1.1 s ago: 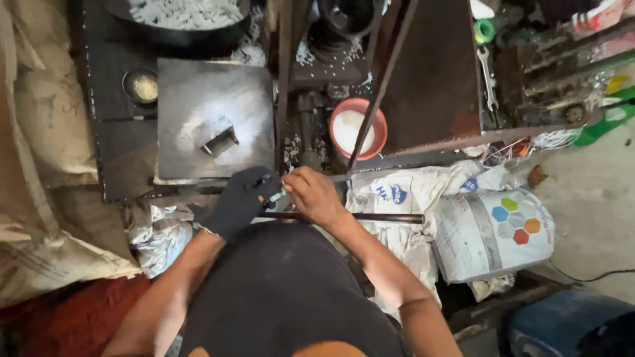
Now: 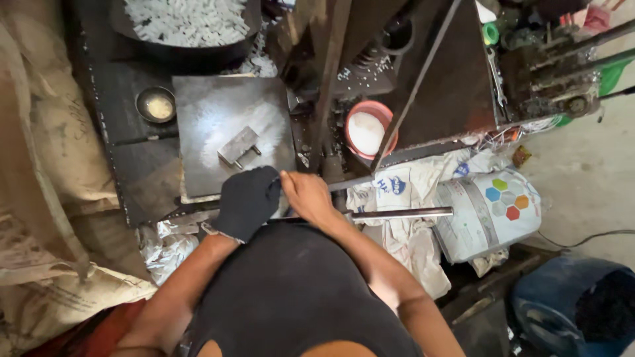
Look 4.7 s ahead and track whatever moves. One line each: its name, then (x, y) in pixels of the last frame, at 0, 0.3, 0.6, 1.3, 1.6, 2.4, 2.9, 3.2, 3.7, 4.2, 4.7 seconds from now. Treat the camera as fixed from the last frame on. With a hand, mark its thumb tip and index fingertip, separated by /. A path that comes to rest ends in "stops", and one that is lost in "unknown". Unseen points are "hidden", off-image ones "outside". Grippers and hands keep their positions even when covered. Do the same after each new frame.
small white molded plastic piece: hidden hidden (293, 177) hidden hidden (271, 189) (263, 200) (258, 207) (250, 218) (255, 208) (260, 208)
left hand: (277, 179)/(273, 179) (285, 178)/(282, 177) (288, 178)/(288, 169) (301, 198)/(299, 197) (296, 199)/(289, 195) (268, 183)/(270, 184) (263, 190)/(261, 190) (260, 197)/(262, 199) (255, 208)/(256, 210) (256, 195)/(268, 205) (259, 188)/(268, 183)
right hand: (281, 171)/(290, 186) (287, 165)/(299, 181) (311, 161)/(303, 172) (303, 194)/(309, 190) (291, 180)/(293, 197) (283, 180)/(285, 196) (265, 189)/(277, 185) (258, 210)/(276, 197) (260, 229)/(270, 214) (261, 217)/(272, 210) (257, 216)/(268, 208)

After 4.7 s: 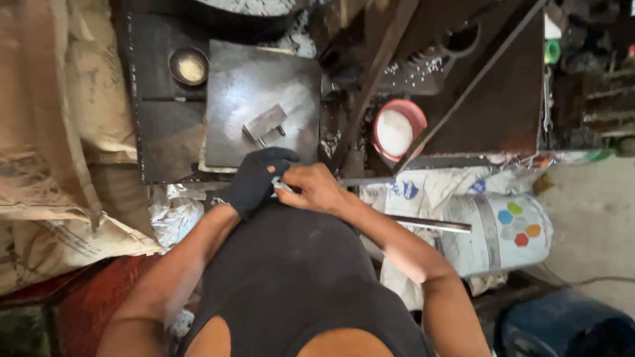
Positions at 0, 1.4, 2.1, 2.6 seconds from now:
small white molded plastic piece: (282, 186) (290, 200) hidden hidden
left hand: (284, 166)/(294, 162) (288, 194)/(290, 199) (262, 164)/(275, 161) (302, 46)/(299, 53)
right hand: (278, 193)/(290, 188) (301, 196)/(308, 187) (306, 197)/(308, 199) (307, 180)/(303, 168)

